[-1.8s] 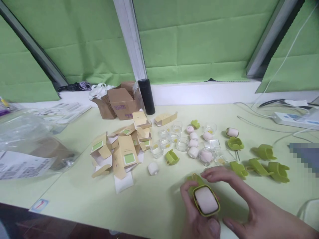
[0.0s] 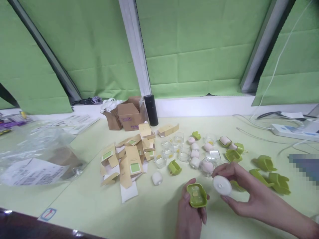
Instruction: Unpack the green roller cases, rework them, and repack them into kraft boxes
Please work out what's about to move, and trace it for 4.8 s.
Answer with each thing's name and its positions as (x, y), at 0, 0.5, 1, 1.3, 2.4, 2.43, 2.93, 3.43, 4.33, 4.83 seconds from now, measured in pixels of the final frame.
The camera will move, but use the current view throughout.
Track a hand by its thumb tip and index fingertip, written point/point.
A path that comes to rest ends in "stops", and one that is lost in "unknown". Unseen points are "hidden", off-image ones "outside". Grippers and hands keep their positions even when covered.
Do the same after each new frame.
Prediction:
green roller case: (197, 195) (199, 207) (200, 212) (207, 213) (199, 210) (199, 210) (203, 213) (206, 216) hidden hidden
white roller: (222, 185) (204, 205) (205, 208) (210, 208) (199, 212) (199, 212) (204, 214) (205, 215) hidden hidden
left hand: (190, 190)/(194, 183) (192, 198)/(198, 195) (196, 197)/(207, 199) (204, 204)/(208, 202) (211, 214)/(203, 207) (212, 214)/(203, 207) (220, 221)/(208, 210) (194, 196)/(203, 209) unknown
right hand: (223, 193)/(217, 181) (211, 213)/(193, 196) (210, 216)/(191, 198) (217, 218)/(197, 202) (216, 221)/(205, 213) (217, 221)/(206, 214) (226, 225)/(214, 219) (218, 231)/(198, 207) (242, 143)/(244, 140) (235, 162)/(223, 155)

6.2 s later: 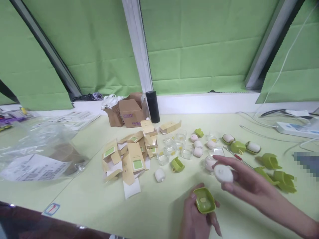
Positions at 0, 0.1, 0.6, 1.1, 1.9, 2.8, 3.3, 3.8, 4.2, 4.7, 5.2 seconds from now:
green roller case: (204, 200) (205, 201) (208, 209) (207, 214) (206, 207) (209, 213) (229, 170) (243, 139) stops
white roller: (223, 174) (217, 193) (215, 207) (213, 212) (205, 205) (219, 216) (233, 169) (243, 137) stops
green roller case: (177, 165) (177, 165) (177, 165) (177, 165) (177, 165) (177, 165) (177, 165) (177, 165) (182, 167) (215, 193) (213, 192)
white roller: (160, 175) (160, 175) (160, 175) (160, 175) (160, 175) (160, 175) (160, 176) (209, 193) (226, 171) (222, 182) (232, 196)
left hand: (192, 191)/(204, 186) (191, 190)/(208, 190) (201, 194)/(212, 191) (204, 194)/(212, 200) (207, 200)/(207, 199) (210, 213)/(204, 187) (160, 180)/(160, 169) unknown
right hand: (222, 183)/(213, 163) (219, 201)/(210, 180) (217, 213)/(199, 195) (216, 219)/(199, 199) (222, 213)/(214, 211) (222, 228)/(205, 206) (235, 133)/(235, 131) (211, 202)/(192, 186) (222, 175)/(214, 162) (223, 191)/(216, 170) (231, 212)/(231, 186)

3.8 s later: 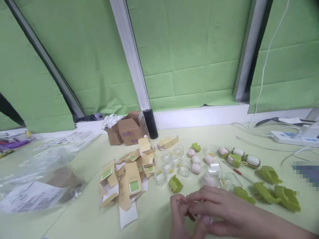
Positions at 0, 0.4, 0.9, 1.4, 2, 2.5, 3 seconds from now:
green roller case: (175, 185) (180, 186) (215, 217) (213, 215) (207, 222) (209, 230) (209, 224)
white roller: (205, 217) (221, 190) (218, 202) (227, 217) (214, 224) (214, 226) (210, 224)
right hand: (208, 227)/(187, 209) (217, 195)/(209, 181) (221, 214)/(210, 190) (230, 238)/(223, 207) (216, 234)/(200, 216) (218, 234)/(201, 218) outside/(201, 210)

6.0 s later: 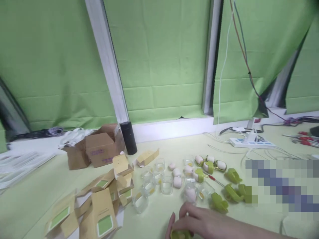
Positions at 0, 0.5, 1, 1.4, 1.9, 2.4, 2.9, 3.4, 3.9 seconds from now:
green roller case: (180, 234) (183, 238) outside outside outside outside outside outside outside
pink roller: (172, 166) (173, 164) (197, 192) outside outside outside outside outside outside
right hand: outside/(173, 235) (167, 162)/(167, 158) (191, 198)/(184, 194) outside outside outside outside outside outside

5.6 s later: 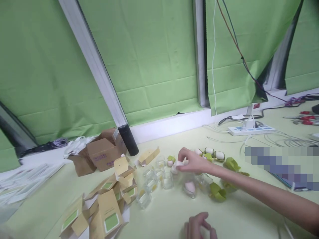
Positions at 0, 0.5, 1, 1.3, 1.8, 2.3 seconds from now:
green roller case: (217, 193) (217, 203) (198, 226) (197, 230) (197, 236) hidden
pink roller: (180, 165) (208, 165) (204, 219) (202, 228) (202, 236) hidden
right hand: (178, 169)/(181, 164) (208, 170)/(204, 161) (210, 231)/(195, 215) outside/(192, 226) outside/(196, 236) outside/(194, 225)

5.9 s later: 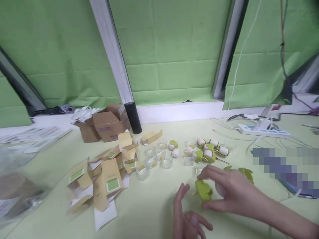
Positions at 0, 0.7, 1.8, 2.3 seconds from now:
green roller case: (204, 191) (185, 204) hidden (191, 219)
pink roller: hidden (195, 202) (195, 220) (198, 226)
left hand: (191, 211)/(182, 187) (182, 197)/(187, 192) unknown
right hand: (205, 201)/(200, 183) (195, 218)/(189, 193) (195, 226)/(182, 224) (196, 230)/(188, 234)

